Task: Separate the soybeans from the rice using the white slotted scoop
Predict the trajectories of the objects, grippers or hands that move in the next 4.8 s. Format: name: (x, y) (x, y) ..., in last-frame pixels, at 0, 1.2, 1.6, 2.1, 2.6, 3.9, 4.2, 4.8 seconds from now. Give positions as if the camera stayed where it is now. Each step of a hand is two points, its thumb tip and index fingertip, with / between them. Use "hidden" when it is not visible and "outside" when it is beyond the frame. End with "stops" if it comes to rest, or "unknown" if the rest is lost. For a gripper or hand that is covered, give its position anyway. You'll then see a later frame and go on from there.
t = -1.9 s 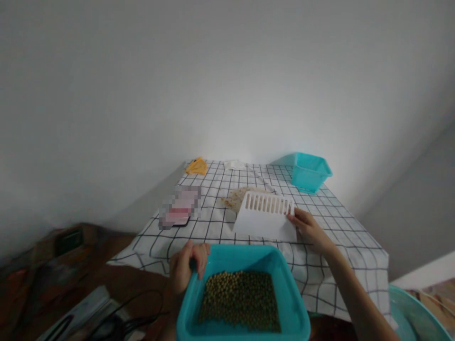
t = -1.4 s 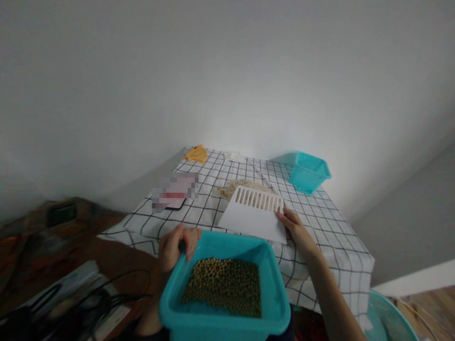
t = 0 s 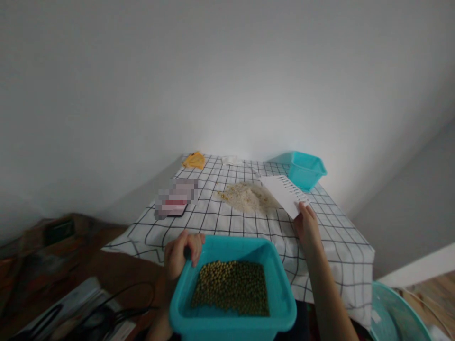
white slotted scoop: (285, 194) (284, 201) (282, 201) (280, 199) (290, 206) (296, 213) (292, 213) (303, 222)
right hand: (300, 202)/(295, 200) (296, 208)/(295, 203) (293, 207)/(292, 200) (293, 208)/(293, 200) (308, 211)/(306, 208) (312, 218)/(310, 215) (308, 219)/(307, 214) (323, 228)/(321, 223)

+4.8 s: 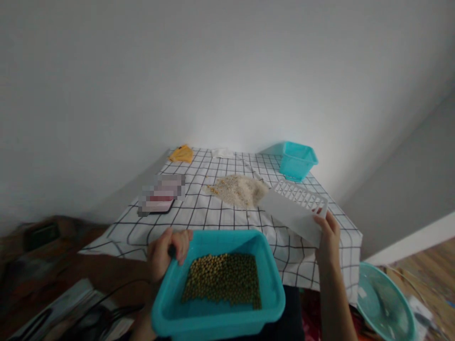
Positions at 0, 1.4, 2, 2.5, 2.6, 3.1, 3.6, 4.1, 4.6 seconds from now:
white slotted scoop: (294, 212) (274, 193) (272, 177) (265, 184) (263, 185) (262, 188) (277, 186) (281, 196) (277, 197)
teal plastic tub with soybeans: (220, 280) (239, 279) stops
left hand: (173, 225)/(178, 260) (191, 224)/(197, 259) stops
right hand: (314, 217)/(312, 212) (289, 199)/(283, 193) (289, 185)/(286, 182) (282, 187)/(278, 183) (282, 187)/(277, 183) (282, 190)/(276, 185) (295, 189)/(291, 184) (300, 198)/(296, 192) (296, 199)/(292, 192)

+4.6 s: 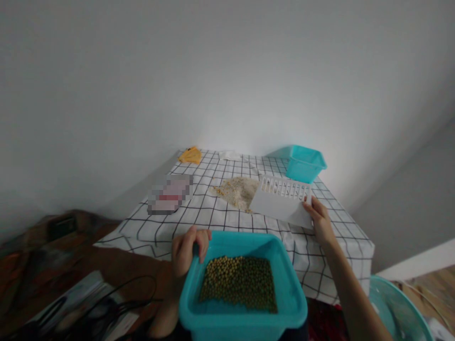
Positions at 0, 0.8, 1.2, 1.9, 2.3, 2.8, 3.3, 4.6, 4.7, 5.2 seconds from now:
white slotted scoop: (283, 201) (279, 199) (277, 200) (276, 201) (272, 204) (269, 213) (273, 211) (274, 202) stops
right hand: (302, 203)/(298, 196) (300, 203)/(294, 197) (298, 203)/(292, 200) (297, 204)/(290, 197) (294, 206)/(286, 199) (288, 211)/(281, 210) (294, 210)/(284, 202) (294, 207)/(286, 199) stops

